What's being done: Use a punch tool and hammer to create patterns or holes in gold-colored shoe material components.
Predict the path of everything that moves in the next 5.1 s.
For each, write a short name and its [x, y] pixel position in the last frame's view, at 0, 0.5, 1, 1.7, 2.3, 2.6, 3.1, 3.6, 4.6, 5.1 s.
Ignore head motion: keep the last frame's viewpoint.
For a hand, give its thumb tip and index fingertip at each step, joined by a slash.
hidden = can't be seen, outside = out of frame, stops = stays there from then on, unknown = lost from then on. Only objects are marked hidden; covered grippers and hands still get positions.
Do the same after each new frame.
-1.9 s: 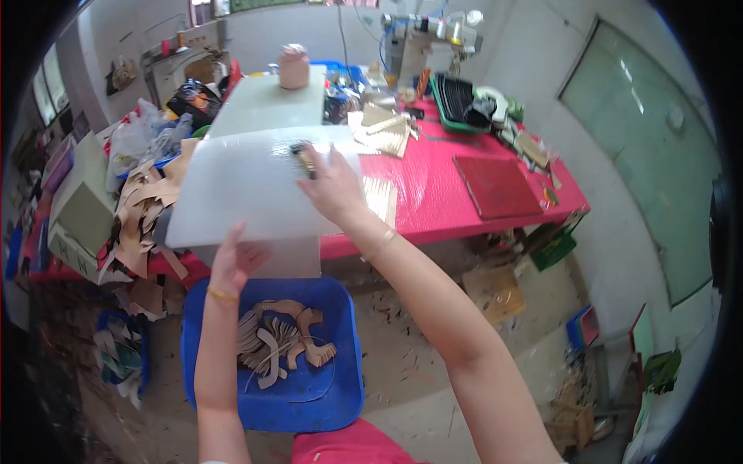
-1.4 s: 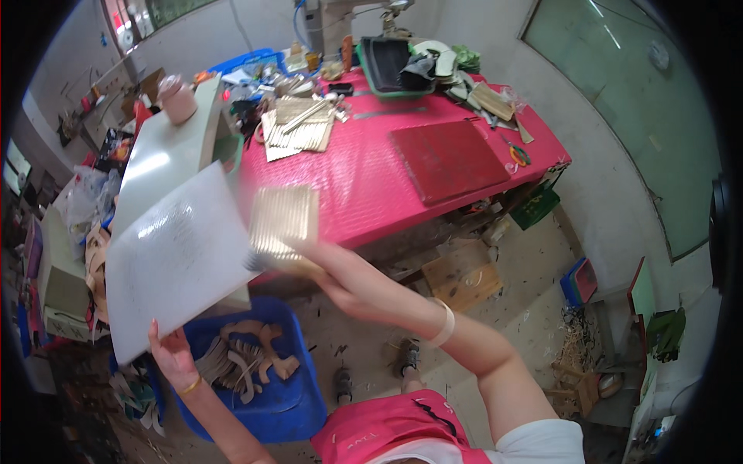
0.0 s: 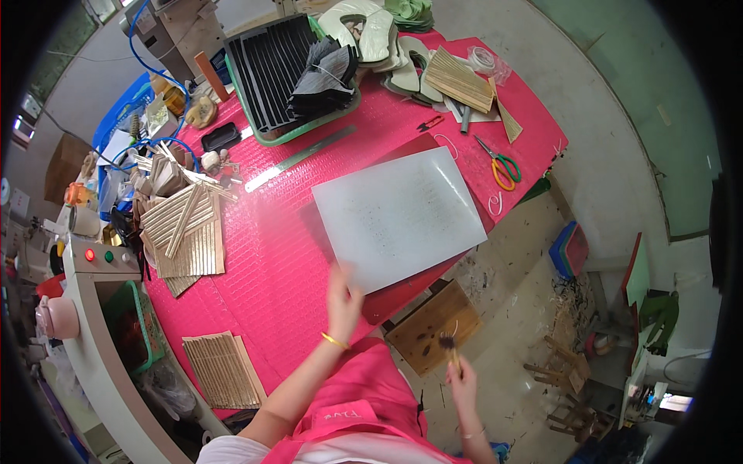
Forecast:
metal punch tool with wrapped handle: [452, 354] [438, 251] [409, 212] stops
plastic bag of white tape rolls: [488, 64] [488, 64] [488, 64] [480, 66] [517, 100] stops
green basket of black pieces: [291, 77] [291, 77] [291, 77] [291, 77] [291, 77] [276, 93] [287, 67] [427, 9] [485, 49] [483, 48]
stack of gold ribbed sheets: [460, 80] [460, 80] [460, 80] [460, 80] [460, 80] [460, 80] [460, 80] [457, 88] [453, 101] [453, 116]
left hand: [355, 285]/[352, 263] [359, 274]/[333, 260] [368, 280]/[338, 265] [326, 330]/[298, 317] [275, 163]/[278, 162] [272, 163]/[280, 158] [270, 173]/[272, 171] [415, 51]/[396, 53] [457, 68]/[450, 58] [457, 76]/[454, 72]
right hand: [450, 364]/[447, 361] [449, 267]/[449, 247] [421, 225]/[422, 209] [480, 76]/[479, 67] [521, 111]/[518, 101] [402, 92]/[386, 93] [326, 115]/[319, 118] [464, 59]/[453, 46] [492, 78]/[489, 76] [492, 78]/[488, 78]

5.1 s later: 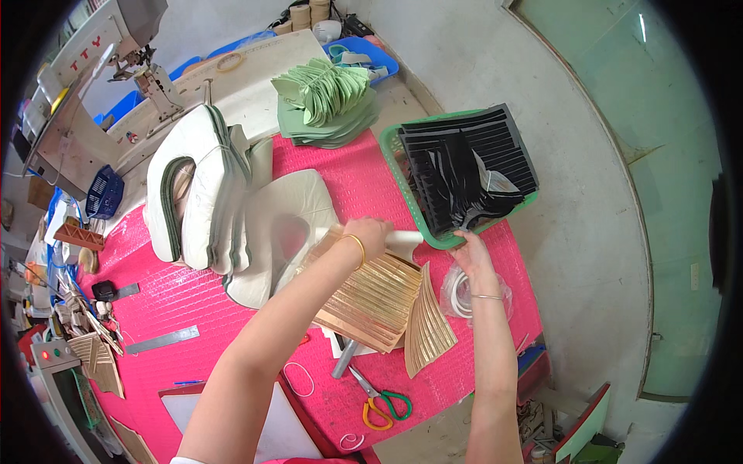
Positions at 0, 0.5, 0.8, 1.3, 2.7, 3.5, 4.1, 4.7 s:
green basket of black pieces: [460, 174] [445, 174] stops
stack of gold ribbed sheets: [366, 292] [353, 301] [336, 301] [344, 307] [332, 316] stops
gold ribbed sheet: [426, 327] [426, 327] [426, 327] [429, 312] [216, 436] stops
wooden stool: hidden hidden hidden hidden outside [325, 456] hidden hidden
white paper notepad: [360, 345] [358, 352] [358, 361] [362, 355] stops
left hand: [381, 243]/[382, 229] [356, 253]/[365, 242] [329, 257]/[337, 227] [336, 370]/[349, 351] [192, 451]/[179, 434] [163, 460]/[167, 458] [216, 459]/[219, 455] outside/[255, 459]
right hand: [457, 231]/[451, 228] [437, 230]/[437, 223] [434, 225]/[427, 224] [409, 346]/[418, 326] [318, 462]/[320, 452] outside [359, 446]/[366, 439] [356, 441]/[355, 437]

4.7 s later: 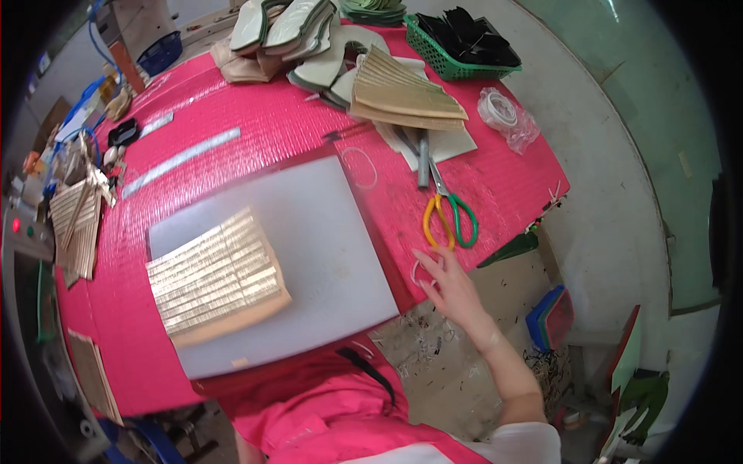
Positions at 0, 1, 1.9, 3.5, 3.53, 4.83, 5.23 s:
stack of gold ribbed sheets: [403, 93] [403, 93] [403, 93] [60, 178] [54, 191] [122, 319] [122, 319]
claw hammer with gray handle: [424, 159] [424, 159] [424, 159] [506, 195] [504, 196] [497, 192] [497, 192]
left hand: [259, 432]/[259, 424] [213, 379]/[211, 370] [230, 389]/[223, 377] unknown
right hand: [434, 281]/[433, 270] [377, 353]/[374, 358] [443, 190]/[445, 188] [514, 221]/[512, 202] [514, 224]/[514, 204] [134, 99]/[121, 95] [136, 90]/[134, 87]

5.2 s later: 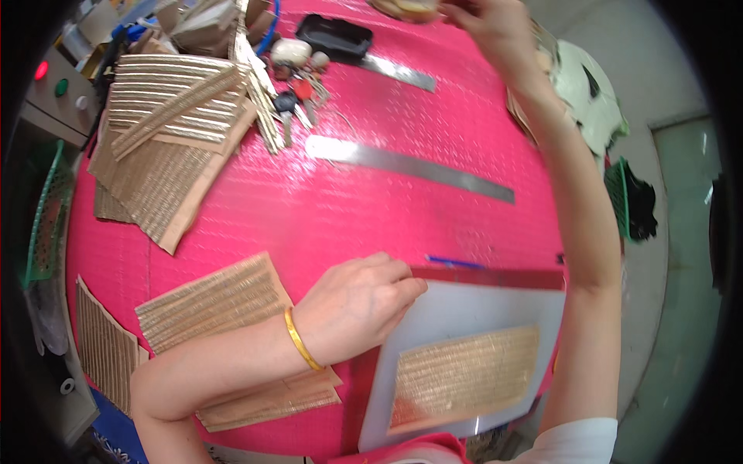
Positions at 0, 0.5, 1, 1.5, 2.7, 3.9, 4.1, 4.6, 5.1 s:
metal punch tool with wrapped handle: hidden hidden [494, 336] [496, 345] [574, 363] [450, 179] [438, 180] [445, 156] [443, 385]
gold ribbed sheet: [467, 378] [462, 391] [450, 420] [442, 419] [472, 381] stops
yellow and green scissors: [566, 337] [566, 337] [566, 337] [566, 337] [566, 337] [566, 337] [566, 337] [565, 343] [597, 289]
yellowish wax lump: [406, 8] [466, 212] stops
long steel ruler: [412, 167] [412, 167] [412, 167] [412, 167] [448, 88] [418, 79] stops
left hand: [402, 305]/[413, 290] [438, 373]/[441, 346] [408, 423]/[410, 399] [419, 428]/[429, 400] [422, 77]/[435, 58] [456, 203]/[439, 187] [441, 195]/[432, 186] [470, 195]/[458, 180] [455, 405]/[461, 369]
right hand: [443, 13]/[438, 3] [566, 300]/[567, 282] [506, 348]/[509, 326] [499, 373]/[492, 370] [565, 375]/[565, 345] [562, 344]/[560, 334] [562, 353]/[564, 342] [558, 352]/[571, 339] [589, 288]/[594, 290]

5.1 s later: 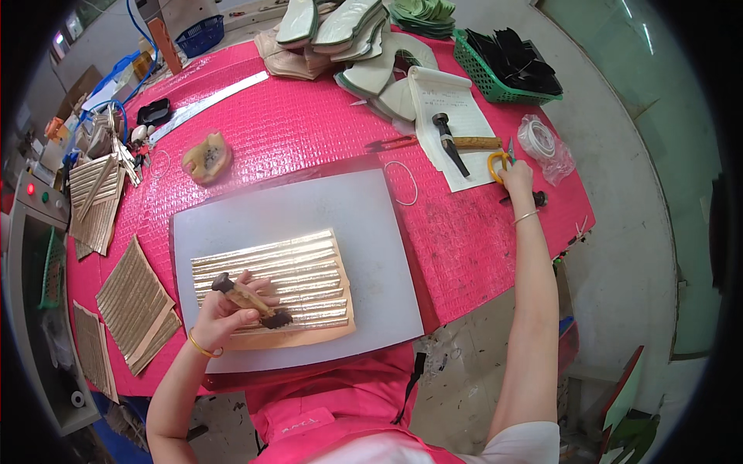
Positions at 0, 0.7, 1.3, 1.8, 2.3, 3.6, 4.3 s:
metal punch tool with wrapped handle: [250, 300] [260, 203] [274, 201] [278, 205] [290, 207] [281, 208] [285, 216]
claw hammer with gray handle: [536, 201] [534, 224] [560, 231] [510, 181] [254, 205] [364, 246] [373, 231]
left hand: [255, 316]/[258, 280] [264, 215]/[262, 213] [277, 214]/[269, 205] [282, 222]/[268, 217] [287, 226]/[273, 214] [283, 226]/[274, 218] [286, 234]/[269, 230]
right hand: [500, 171]/[511, 170] [541, 266]/[548, 254] [566, 282]/[559, 291] [520, 267]/[508, 266] [399, 261]/[396, 198] [418, 303]/[418, 268] [440, 290]/[440, 252]

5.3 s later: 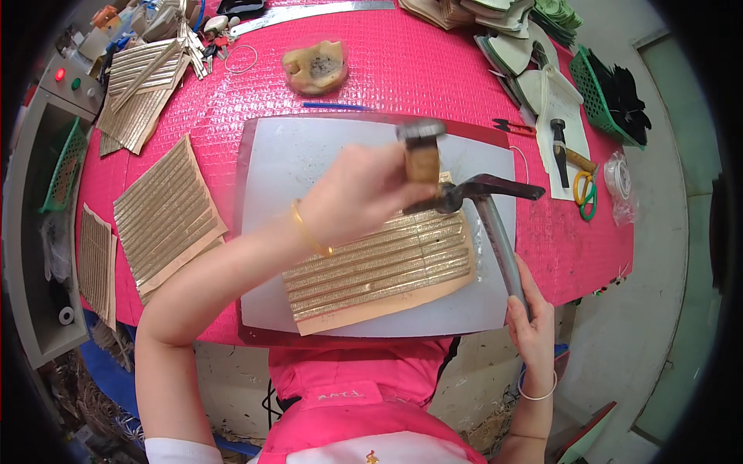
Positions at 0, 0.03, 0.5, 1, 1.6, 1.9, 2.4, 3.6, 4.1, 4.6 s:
metal punch tool with wrapped handle: [423, 165] [422, 172] [423, 169] [435, 181] [394, 143] [416, 181] [423, 187] [421, 192] [427, 204] [438, 213]
claw hammer with gray handle: [496, 232] [496, 234] [511, 240] hidden [497, 246] [503, 250] [546, 235] [507, 247] [600, 228] [577, 243]
left hand: [424, 187]/[410, 174] [425, 197]/[411, 184] [421, 189]/[408, 179] [424, 201]/[408, 188] [413, 183]/[408, 170] [418, 202]/[404, 192] [425, 211]/[401, 201] [421, 212]/[405, 202] [431, 224]/[411, 214] [430, 236]/[418, 223]

